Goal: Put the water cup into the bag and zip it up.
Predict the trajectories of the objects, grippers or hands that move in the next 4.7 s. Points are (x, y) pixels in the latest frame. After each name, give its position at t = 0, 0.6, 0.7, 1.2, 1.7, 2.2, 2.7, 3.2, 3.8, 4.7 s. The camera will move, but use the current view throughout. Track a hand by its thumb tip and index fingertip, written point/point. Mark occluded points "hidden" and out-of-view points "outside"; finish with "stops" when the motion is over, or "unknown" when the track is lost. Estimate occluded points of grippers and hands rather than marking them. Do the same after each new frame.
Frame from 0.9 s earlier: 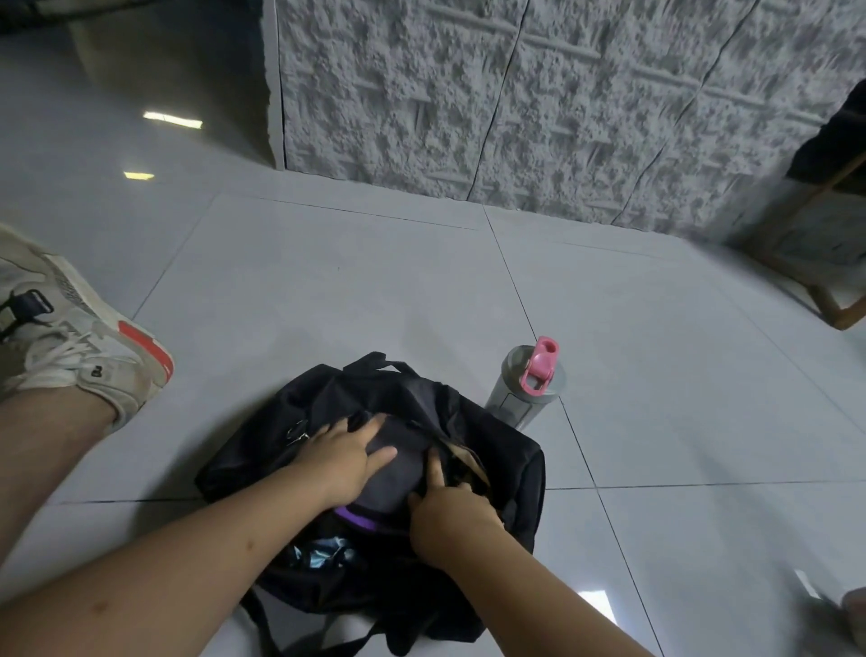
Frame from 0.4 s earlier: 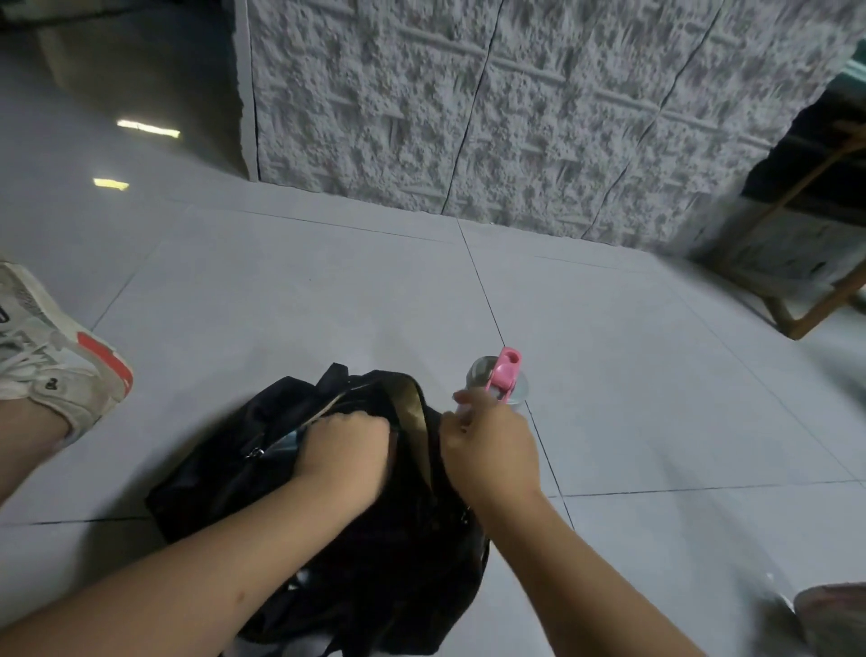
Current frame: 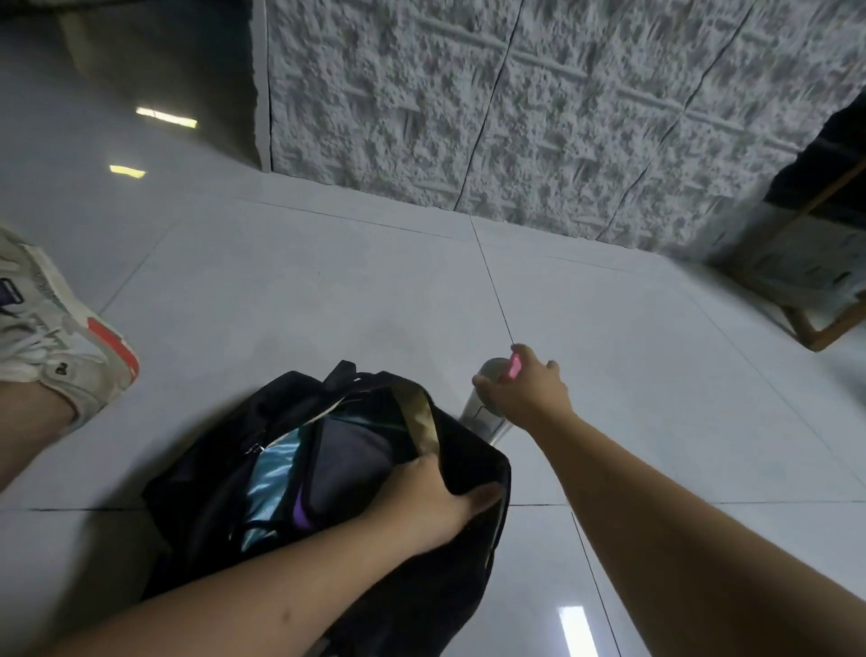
gray water cup with pink lid handle: (490, 404) (536, 395) (554, 403) (498, 491) (471, 511) (490, 526) (505, 529) (491, 564) stops
left hand: (510, 488)/(446, 464) (432, 473)/(436, 444) (431, 470)/(434, 448) (402, 481)/(407, 455) (427, 457)/(443, 461) (462, 510)/(432, 494) (483, 484)/(465, 492) (414, 466)/(411, 458) (247, 440)/(235, 444) (216, 428)/(198, 419)
right hand: (475, 378)/(513, 349) (550, 380)/(588, 354) (580, 382)/(624, 354) (514, 468)/(555, 415) (457, 536)/(479, 457) (490, 551)/(494, 479) (504, 563)/(490, 477) (439, 445)/(476, 412) (466, 472)/(459, 442) (519, 463)/(513, 454)

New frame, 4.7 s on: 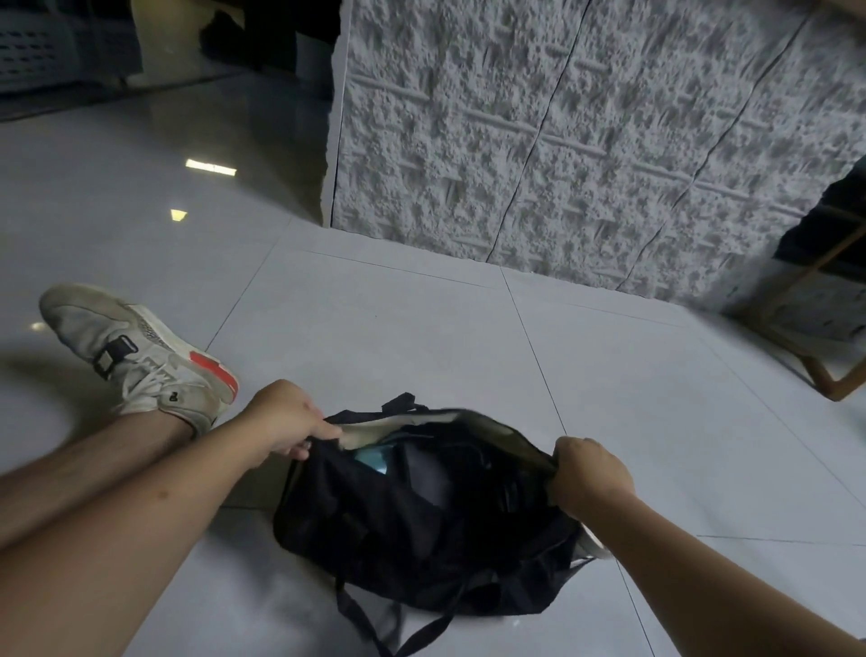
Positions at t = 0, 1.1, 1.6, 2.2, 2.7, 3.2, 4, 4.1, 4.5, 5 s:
black duffel bag: (426, 512) (417, 507) (417, 504) (412, 514) (406, 508) (410, 502) (411, 503) stops
left hand: (332, 439)/(317, 432) (303, 438)/(329, 442) (331, 439)/(338, 437) (305, 424)/(329, 434) (287, 415)/(299, 428) (285, 416)/(302, 424) (281, 427)/(299, 430) (282, 420)/(300, 428) (286, 420)/(300, 427) (311, 420)/(323, 423)
right hand: (569, 478)/(564, 471) (330, 446)/(331, 441) (351, 438)/(338, 439) (395, 438)/(383, 448) (474, 468)/(453, 473) (567, 467)/(549, 472) (587, 485)/(586, 501) (586, 486)/(583, 496) (597, 495)/(577, 491) (586, 480)/(576, 474)

